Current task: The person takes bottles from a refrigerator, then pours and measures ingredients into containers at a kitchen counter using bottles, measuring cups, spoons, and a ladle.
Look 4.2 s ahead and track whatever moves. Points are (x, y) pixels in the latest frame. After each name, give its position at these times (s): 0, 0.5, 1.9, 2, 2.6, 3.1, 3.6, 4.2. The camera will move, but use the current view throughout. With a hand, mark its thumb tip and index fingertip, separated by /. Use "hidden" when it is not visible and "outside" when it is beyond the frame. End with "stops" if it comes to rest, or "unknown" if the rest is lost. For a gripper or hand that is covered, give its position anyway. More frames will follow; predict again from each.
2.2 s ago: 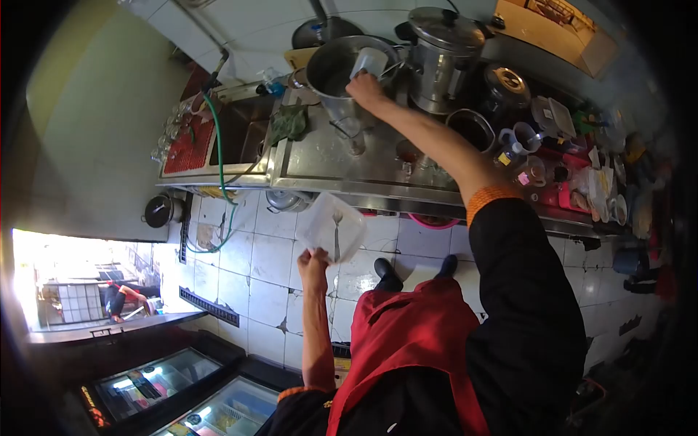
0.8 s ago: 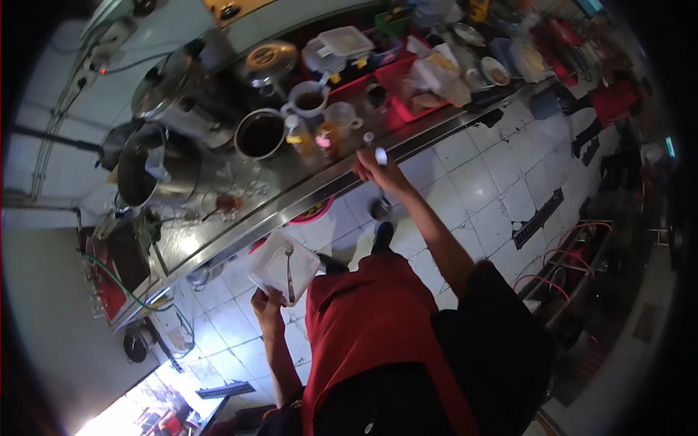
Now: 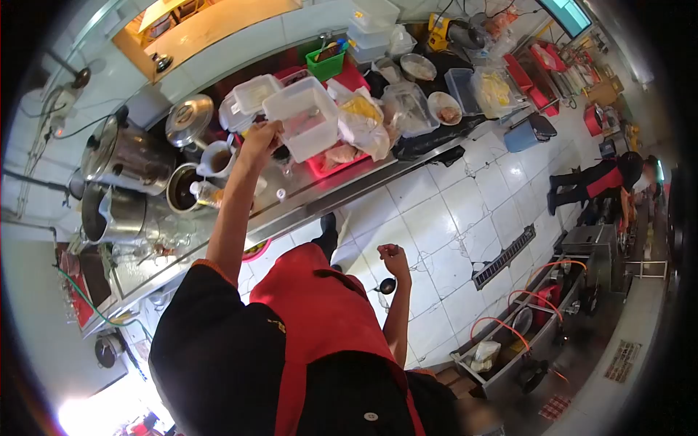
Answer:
clear square plastic container with a fork: (302, 118) (357, 53) (340, 71) stops
small steel ladle: (387, 275) (397, 247) (388, 126) (366, 119) (261, 146) (266, 133) (279, 129) (280, 129)
bottle of amber syrup with a pink label: (230, 201) (230, 201) (230, 201) (230, 201) (226, 199) (256, 175) (265, 169) (257, 168)
left hand: (280, 122)/(279, 128) (346, 53)/(343, 57) (332, 104)/(328, 103) (314, 147)/(309, 153) (236, 191)/(215, 195) (260, 182)/(247, 164) (268, 173)/(256, 161) (266, 174)/(251, 158)
right hand: (378, 245)/(378, 247) (385, 216)/(386, 221) (378, 109)/(383, 125) (360, 113)/(365, 124) (249, 121)/(260, 137) (265, 117)/(271, 119) (281, 109)/(289, 114) (279, 107)/(287, 115)

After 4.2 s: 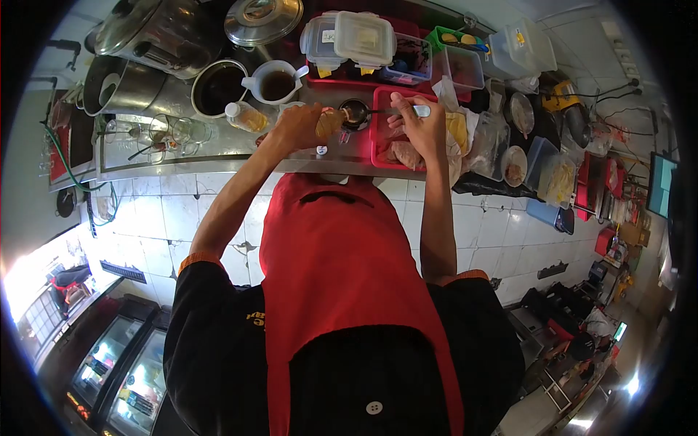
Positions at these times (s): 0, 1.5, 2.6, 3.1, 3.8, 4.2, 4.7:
bottle of amber syrup with a pink label: (318, 124) (309, 102) (319, 89) (326, 80) (333, 79) stops
left hand: (325, 139)/(316, 109) (314, 123)/(318, 101) (317, 111)/(327, 89) (316, 104)/(331, 84) (322, 101)/(337, 81) stops

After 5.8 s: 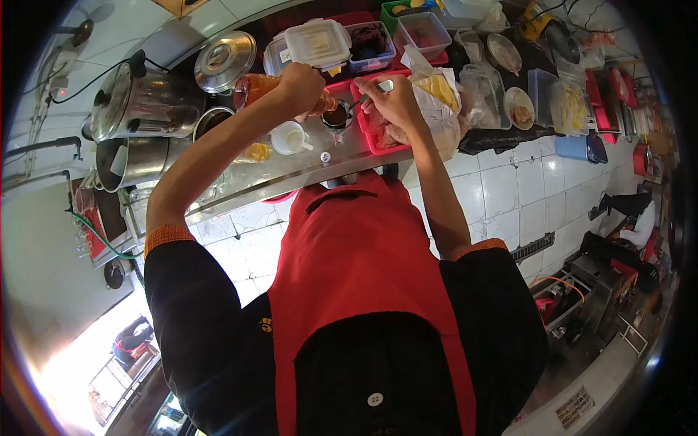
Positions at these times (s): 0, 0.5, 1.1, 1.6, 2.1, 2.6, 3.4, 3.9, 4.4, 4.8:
small steel ladle: (353, 105) (351, 105) (351, 105) (351, 106) (351, 106) (349, 113) (343, 131) stops
bottle of amber syrup with a pink label: (280, 93) (279, 96) (278, 96) (281, 104) (301, 132) (278, 151) (283, 161) (278, 165) (270, 167) (265, 169)
left hand: (293, 111)/(304, 94) (291, 112)/(302, 95) (291, 116)/(300, 95) (295, 117)/(297, 97) (323, 142)/(304, 119) (315, 154)/(298, 132) (316, 169)/(299, 147) (314, 172)/(298, 149) (309, 174)/(292, 149) (303, 175)/(285, 153)
right hand: (357, 79)/(362, 89) (354, 80)/(361, 89) (356, 79)/(361, 88) (357, 78)/(363, 88) (367, 80)/(369, 92) (378, 106)/(376, 103) (355, 157)/(351, 142) (340, 147)/(340, 134) (343, 154)/(341, 137) (349, 161)/(347, 148)

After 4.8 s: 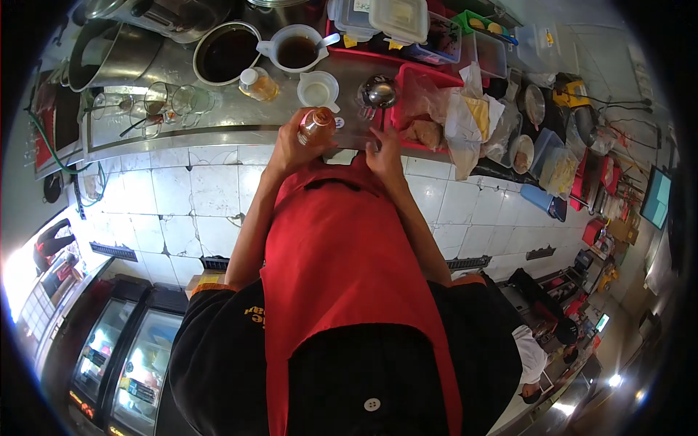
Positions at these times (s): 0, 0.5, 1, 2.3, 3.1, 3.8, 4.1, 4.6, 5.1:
bottle of amber syrup with a pink label: (316, 128) (296, 127) (301, 129) outside outside outside stops
small white bottle cap: (339, 122) (329, 121) (311, 121) outside outside outside stops
white-capped bottle of yellow liquid: (258, 84) (258, 84) (258, 84) (258, 84) (261, 83) outside outside outside outside
left hand: (334, 142)/(322, 110) (314, 139)/(299, 109) (313, 141)/(302, 112) (216, 91)/(213, 85) (252, 91)/(218, 79) outside outside outside (242, 74)/(232, 71)
right hand: (369, 139)/(373, 126) (332, 123)/(335, 112) (319, 123)/(308, 108) outside outside (468, 168)/(468, 158) (470, 179)/(472, 168) (477, 156)/(472, 137) (315, 128)/(323, 105)

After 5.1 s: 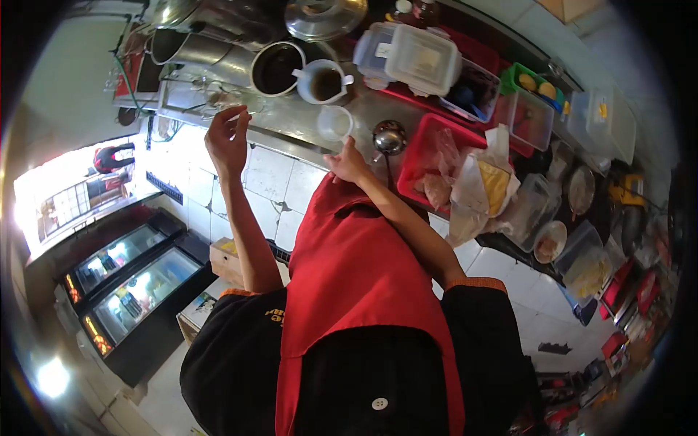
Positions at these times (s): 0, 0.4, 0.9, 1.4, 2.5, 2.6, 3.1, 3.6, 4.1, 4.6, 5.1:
small steel ladle: (388, 154) (388, 154) (386, 154) (387, 155) (357, 160) (357, 157) (351, 144) (354, 144) (357, 148) (362, 153) (366, 159)
translucent plastic measuring cup: (335, 124) (331, 142) (393, 231) (408, 222) (385, 154) (387, 151) (392, 142) (400, 145) (402, 148) (404, 150) (404, 155)
left hand: (244, 109)/(241, 104) (263, 99)/(264, 99) (385, 198)/(386, 169) (388, 172)/(388, 176) (359, 156)/(361, 162) (359, 150)/(360, 155) (352, 137)/(358, 136) (352, 138)/(359, 135) (358, 143)/(366, 140) (364, 139)/(369, 150) (369, 149)/(373, 163)
right hand: (323, 157)/(342, 137) (338, 165)/(339, 168) (397, 262)/(395, 254) (417, 246)/(413, 246) (390, 161)/(397, 169) (390, 158)/(396, 164) (397, 148)/(398, 145) (408, 151)/(408, 147) (406, 153)/(407, 149) (409, 154)/(411, 150) (403, 157)/(414, 163)

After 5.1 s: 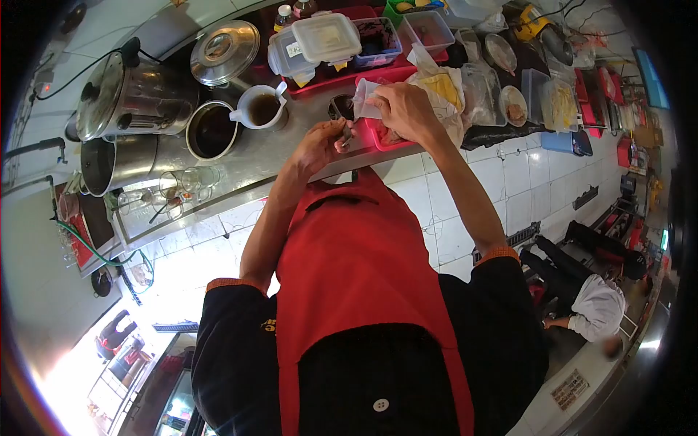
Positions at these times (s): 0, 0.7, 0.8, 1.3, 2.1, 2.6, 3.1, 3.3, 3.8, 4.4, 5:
small steel ladle: (345, 122) (346, 121) (345, 120) (343, 125) (329, 138) hidden hidden hidden (290, 133) (312, 121) (314, 124)
translucent plastic measuring cup: (370, 99) (370, 101) (370, 100) (364, 98) (356, 76) (85, 207) (107, 169) (96, 170) (171, 92) (358, 112) (357, 106)
left hand: (341, 115)/(352, 123) (347, 119)/(357, 129) (348, 118)/(358, 129) (343, 117)/(353, 125) (328, 133)/(335, 132) (318, 139)/(329, 145) (307, 141)/(313, 149) (302, 143)/(309, 146) (285, 143)/(289, 146) (305, 119)/(302, 119) (308, 125)/(306, 121)
right hand: (371, 97)/(381, 99) (372, 100)/(380, 100) (370, 101)/(377, 100) (362, 101)/(375, 100) (406, 70)/(403, 80) (86, 195)/(92, 190) (106, 173)/(109, 169) (90, 163)/(97, 162) (194, 92)/(207, 101) (378, 114)/(377, 115) (376, 109)/(372, 106)

